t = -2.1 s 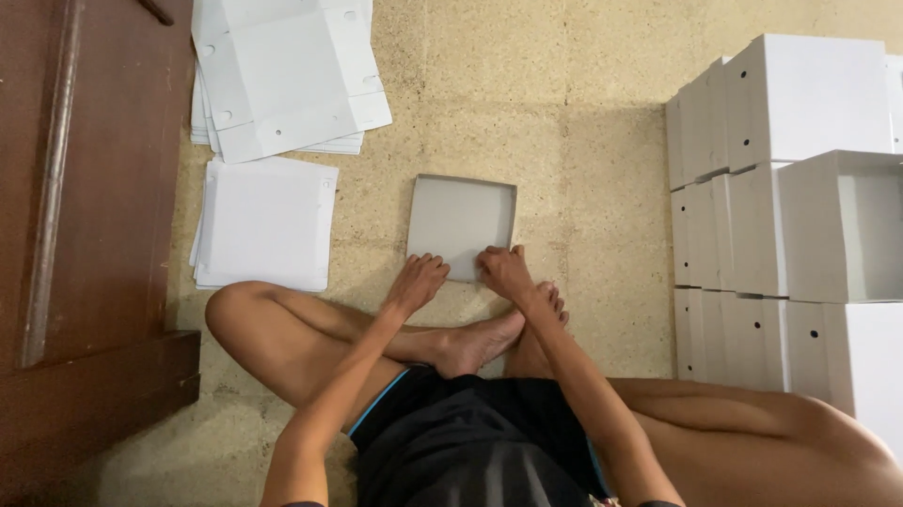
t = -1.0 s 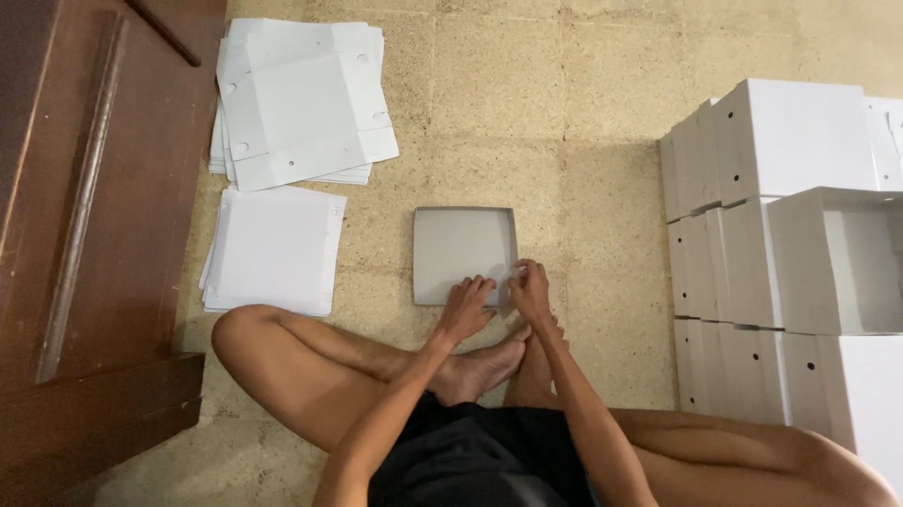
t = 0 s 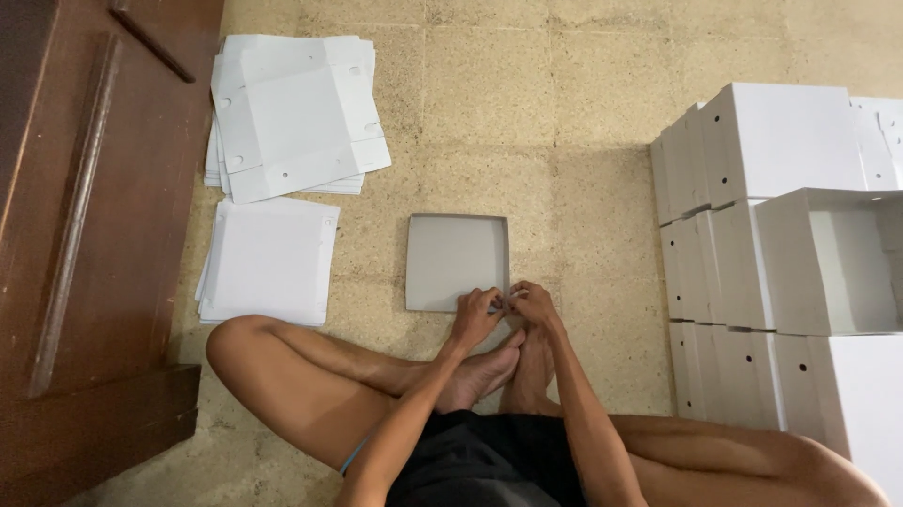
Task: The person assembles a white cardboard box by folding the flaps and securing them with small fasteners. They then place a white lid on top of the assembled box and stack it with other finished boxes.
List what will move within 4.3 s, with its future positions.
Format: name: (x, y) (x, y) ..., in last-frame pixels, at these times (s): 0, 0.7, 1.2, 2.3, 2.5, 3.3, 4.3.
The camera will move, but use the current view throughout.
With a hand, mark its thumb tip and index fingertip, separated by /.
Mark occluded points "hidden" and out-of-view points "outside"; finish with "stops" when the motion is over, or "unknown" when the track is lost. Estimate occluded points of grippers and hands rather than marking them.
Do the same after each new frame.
shallow white cardboard lid with grey inside: (457, 263) (443, 234) (440, 236) (441, 247) (446, 252) (475, 250) (476, 253)
left hand: (506, 312)/(501, 304) (493, 274)/(491, 258) (495, 278)/(491, 265) (502, 290)/(493, 284) (504, 299)/(494, 296) (444, 306)/(445, 307) (448, 306)/(439, 310)
right hand: (508, 301)/(508, 294) (503, 270)/(500, 259) (497, 272)/(496, 263) (493, 284)/(495, 278) (495, 293)/(495, 289) (479, 298)/(477, 300) (489, 300)/(488, 300)

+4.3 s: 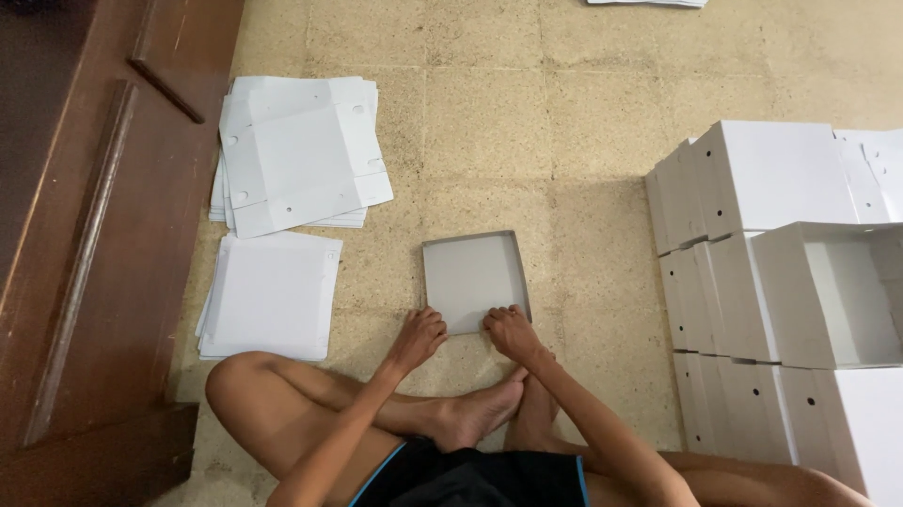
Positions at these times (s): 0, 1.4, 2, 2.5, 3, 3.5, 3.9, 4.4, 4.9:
shallow white cardboard lid with grey inside: (476, 282) (475, 282) (471, 283) (477, 287) (458, 276) (460, 284) (459, 281) (462, 271) (480, 202)
left hand: (449, 336)/(440, 340) (447, 336)/(441, 338) (446, 336)/(437, 339) (445, 336)/(438, 338) (454, 339)/(449, 338) (446, 324)/(434, 299) (416, 311)/(407, 296) (414, 305)/(410, 288) (431, 231)/(428, 218)
right hand: (490, 329)/(489, 329) (489, 332)/(487, 331) (513, 327)/(509, 328) (485, 333)/(479, 335) (510, 314)/(503, 303) (490, 325)/(506, 316) (499, 325)/(506, 305) (508, 314)/(513, 297) (526, 240)/(527, 230)

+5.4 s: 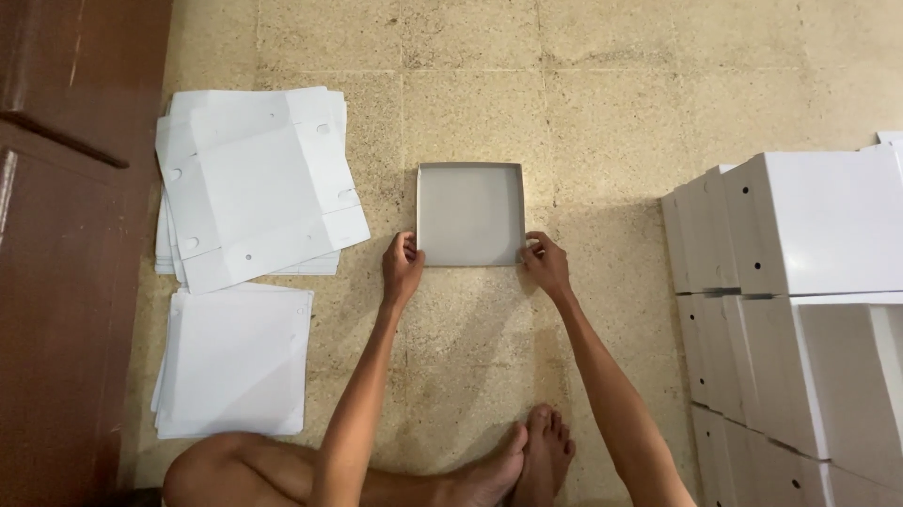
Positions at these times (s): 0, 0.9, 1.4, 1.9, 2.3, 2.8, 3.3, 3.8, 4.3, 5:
deep white cardboard box with grey inside: (866, 387) (866, 387) (888, 370) (883, 367) (875, 359) (853, 320) (590, 290) (480, 324) (477, 324) (482, 349)
left hand: (420, 253)/(416, 238) (505, 285)/(485, 265) (795, 364)/(736, 371) outside/(846, 424) (864, 386)/(843, 410) (779, 344)/(760, 349) (519, 328)/(506, 295) (428, 337)/(421, 311) (430, 318)/(415, 301) (427, 226)/(409, 214)
right hand: (522, 251)/(523, 238) (704, 248)/(698, 231) outside outside outside outside (669, 342)/(683, 290) (535, 362)/(539, 330) (528, 354)/(537, 331) (516, 227)/(526, 215)

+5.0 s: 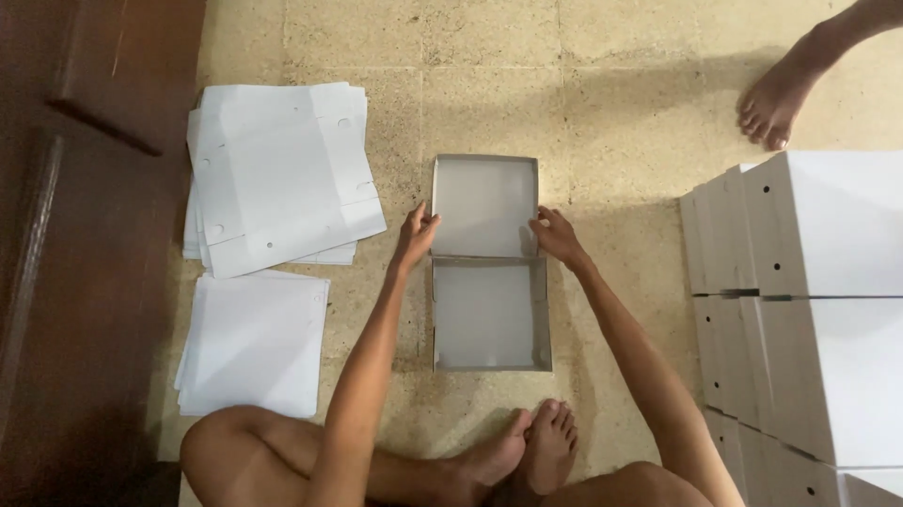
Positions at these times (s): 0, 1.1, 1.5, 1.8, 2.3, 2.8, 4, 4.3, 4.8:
shallow white cardboard lid with grey inside: (485, 206) (508, 242) (495, 292) (491, 289) (486, 301) (491, 296) (488, 304) stops
left hand: (440, 216)/(423, 205) (403, 251)/(417, 229) (411, 304)/(425, 297) (434, 326)/(428, 304) (434, 342)/(428, 321) (436, 334)/(432, 313) (434, 340)/(427, 321) (435, 346)/(424, 327) (436, 350)/(423, 331)
right hand: (527, 219)/(538, 209) (588, 244)/(572, 228) (591, 288)/(558, 288) (554, 322)/(556, 298) (543, 332)/(551, 310) (548, 330)/(556, 308) (546, 335)/(555, 314) stops

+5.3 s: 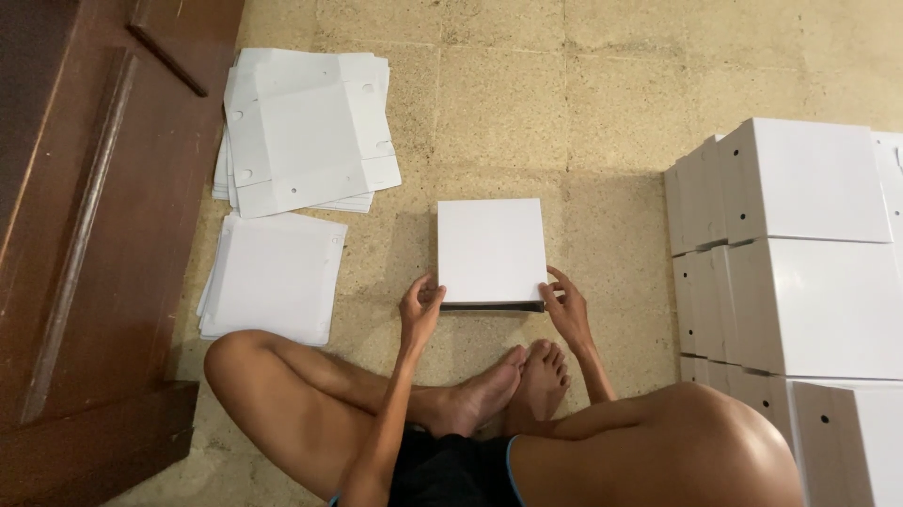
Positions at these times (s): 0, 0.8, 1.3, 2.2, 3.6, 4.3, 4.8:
left hand: (442, 286)/(429, 277) (445, 290)/(435, 288) (444, 294)/(434, 292) (444, 301)/(435, 298) (440, 246)/(418, 238) (465, 208)/(454, 213) (467, 210)/(455, 216)
right hand: (542, 284)/(549, 269) (540, 285)/(549, 276) (539, 290)/(547, 286) (539, 298)/(544, 301) (541, 240)/(556, 226) (530, 204)/(529, 212) (534, 207)/(534, 210)

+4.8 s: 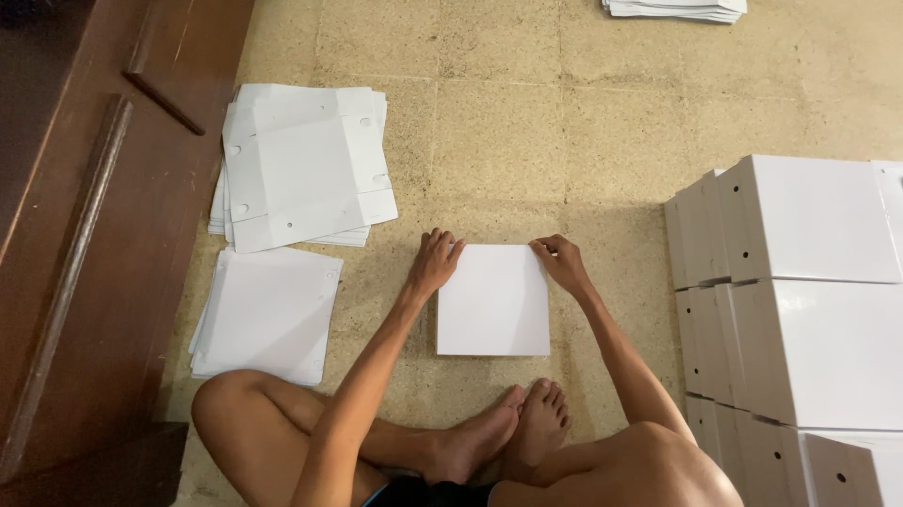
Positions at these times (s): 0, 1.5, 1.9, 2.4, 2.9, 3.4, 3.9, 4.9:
left hand: (464, 244)/(452, 249) (459, 306)/(424, 281) (468, 325)/(433, 289) (474, 272)/(478, 246) (453, 300)/(428, 273) (438, 289)/(434, 274) (444, 289)/(433, 274) (451, 290)/(423, 281)
right hand: (532, 241)/(533, 243) (532, 308)/(553, 283) (521, 329)/(540, 298) (503, 362)/(510, 322) (521, 315)/(545, 281) (523, 306)/(543, 282) (519, 299)/(538, 281) (542, 306)/(557, 291)

